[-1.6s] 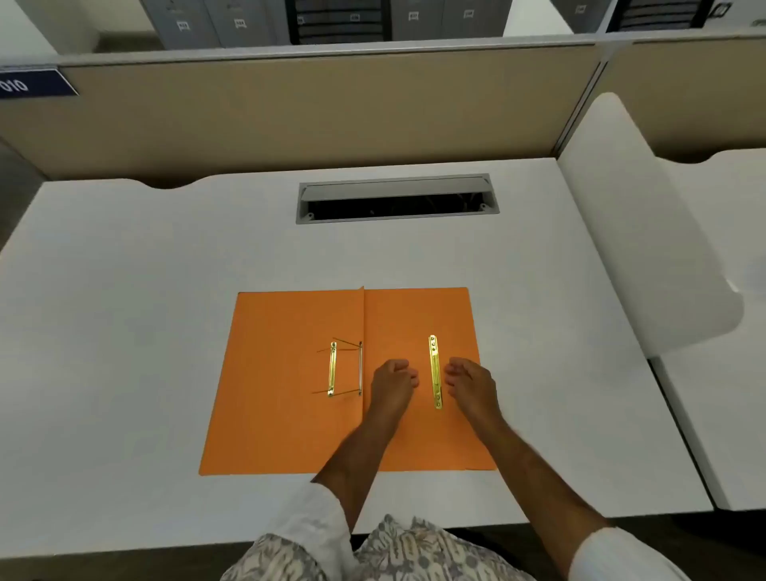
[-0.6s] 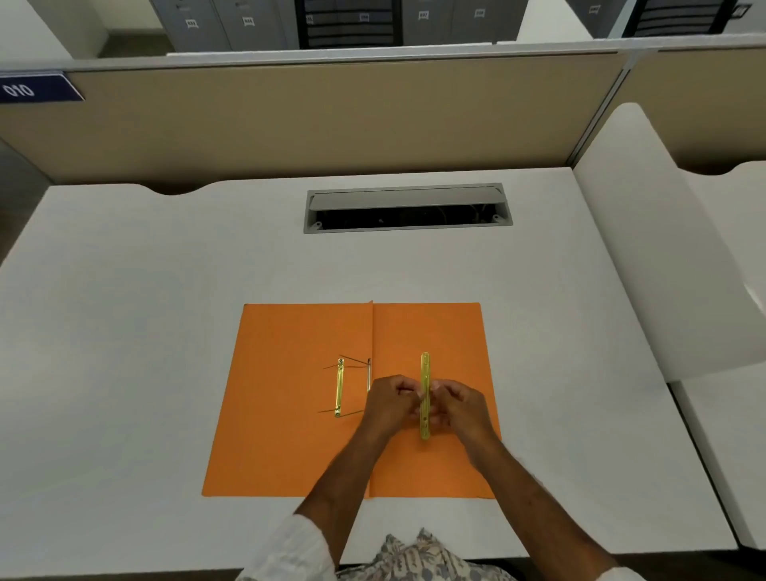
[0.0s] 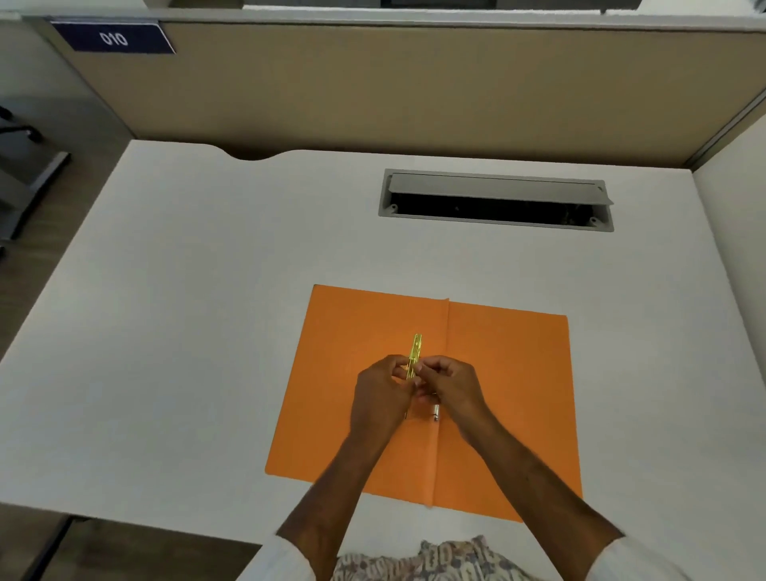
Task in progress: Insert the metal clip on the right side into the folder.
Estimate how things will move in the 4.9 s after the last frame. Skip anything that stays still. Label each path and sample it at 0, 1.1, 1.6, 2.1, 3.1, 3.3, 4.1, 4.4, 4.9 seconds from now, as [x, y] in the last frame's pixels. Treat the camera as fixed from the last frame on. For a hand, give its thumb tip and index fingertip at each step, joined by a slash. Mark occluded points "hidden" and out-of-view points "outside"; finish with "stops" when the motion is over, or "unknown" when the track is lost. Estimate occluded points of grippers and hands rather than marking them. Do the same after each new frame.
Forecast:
gold metal clip bar: [412, 369] [411, 373] [413, 374] [413, 373] [415, 378] [416, 378] [417, 380] [416, 380] [422, 383]
left hand: [418, 377]/[412, 360] [414, 385]/[409, 372] [415, 385]/[410, 372] [416, 383]/[410, 370] [417, 385]/[413, 373] [419, 384]/[414, 372] [421, 386]/[415, 374] [421, 385]/[415, 373] [426, 389]/[420, 378]
right hand: [417, 366]/[414, 367] [425, 358]/[423, 354] [426, 359]/[424, 354] [425, 360]/[423, 355] [416, 417]/[413, 413] [416, 412]/[411, 408] [419, 407]/[412, 405] [418, 411]/[412, 407] [423, 418]/[423, 399]

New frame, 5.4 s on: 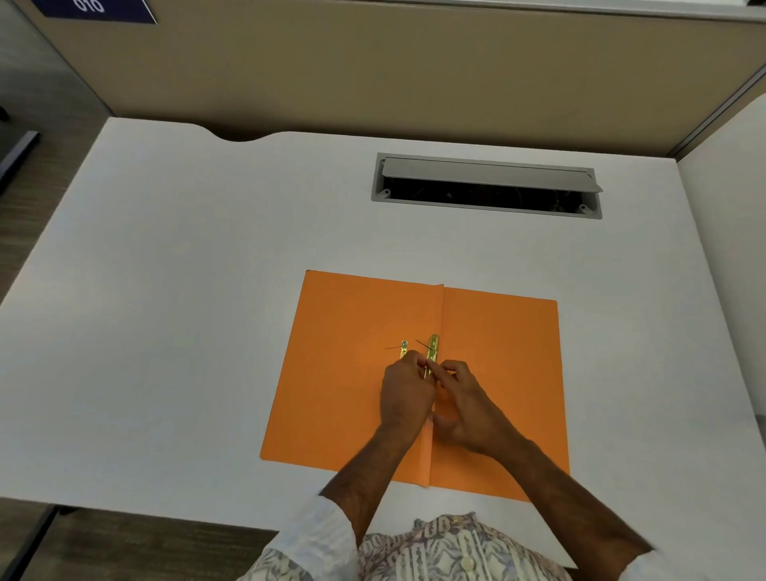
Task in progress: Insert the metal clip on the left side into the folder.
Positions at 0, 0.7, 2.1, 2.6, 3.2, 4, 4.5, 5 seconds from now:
left hand: [427, 375]/[433, 370] [430, 375]/[432, 372] [433, 341]/[434, 339] [438, 341]/[441, 338] [433, 336]/[439, 335] [425, 383]/[424, 394] [436, 407]/[432, 413] [430, 417]/[434, 418]
right hand: [426, 415]/[427, 360] [420, 413]/[431, 364] [426, 421]/[436, 368] [428, 422]/[437, 370] [427, 422]/[437, 366] [428, 417]/[434, 367] [446, 397]/[435, 367] [431, 403]/[435, 370]

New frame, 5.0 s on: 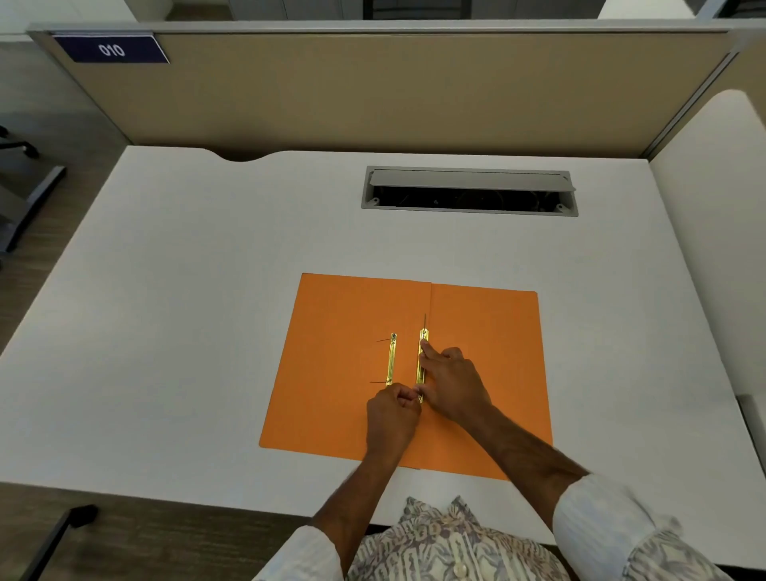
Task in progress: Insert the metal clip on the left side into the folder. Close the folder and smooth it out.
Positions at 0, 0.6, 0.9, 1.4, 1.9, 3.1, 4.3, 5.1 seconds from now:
orange paper folder: [414, 373] [414, 373] [414, 373] [414, 373] [414, 373] [407, 371] [452, 374] [492, 374]
left hand: [415, 400]/[418, 401] [415, 402]/[420, 406] [420, 402]/[423, 406] [412, 404]/[416, 409] [305, 417]/[289, 418] [254, 380]/[271, 402] [404, 369]/[409, 375] [546, 387]/[548, 358]
right hand: [417, 389]/[420, 360] [416, 392]/[422, 361] [417, 392]/[423, 362] [416, 391]/[422, 361] [417, 425]/[423, 374] [415, 428]/[418, 378] [494, 433]/[499, 412] [516, 429]/[509, 427]

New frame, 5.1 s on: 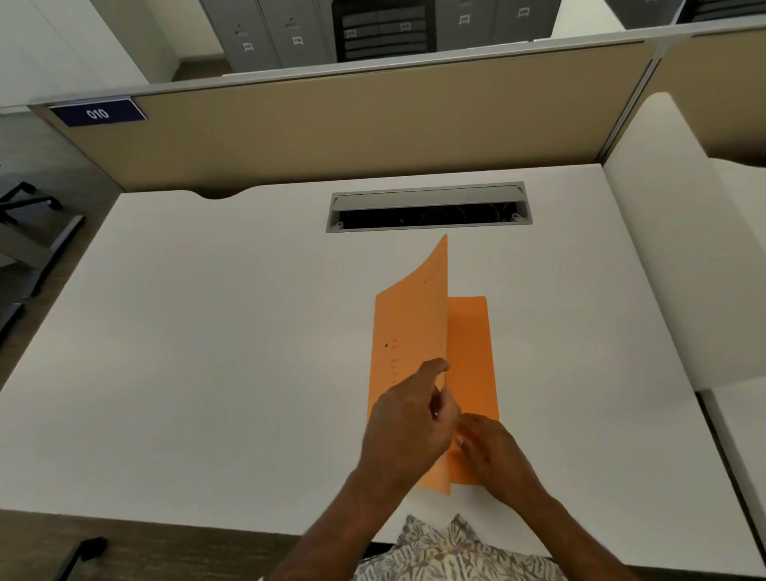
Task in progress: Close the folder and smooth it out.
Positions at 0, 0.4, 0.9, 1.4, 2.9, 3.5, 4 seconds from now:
orange paper folder: [431, 381] [414, 385] [424, 386] [436, 385] [263, 343] [272, 268] [278, 246]
left hand: [452, 389]/[454, 361] [345, 386]/[346, 355] [408, 394]/[402, 362] [495, 410]/[488, 385] [259, 376]/[251, 344] [265, 289]/[260, 264] [272, 264]/[268, 241]
right hand: [460, 436]/[455, 434] [458, 438]/[461, 415] [468, 429]/[463, 413] [502, 417]/[490, 430] [291, 388]/[291, 351] [294, 300]/[295, 270] [298, 274]/[300, 245]

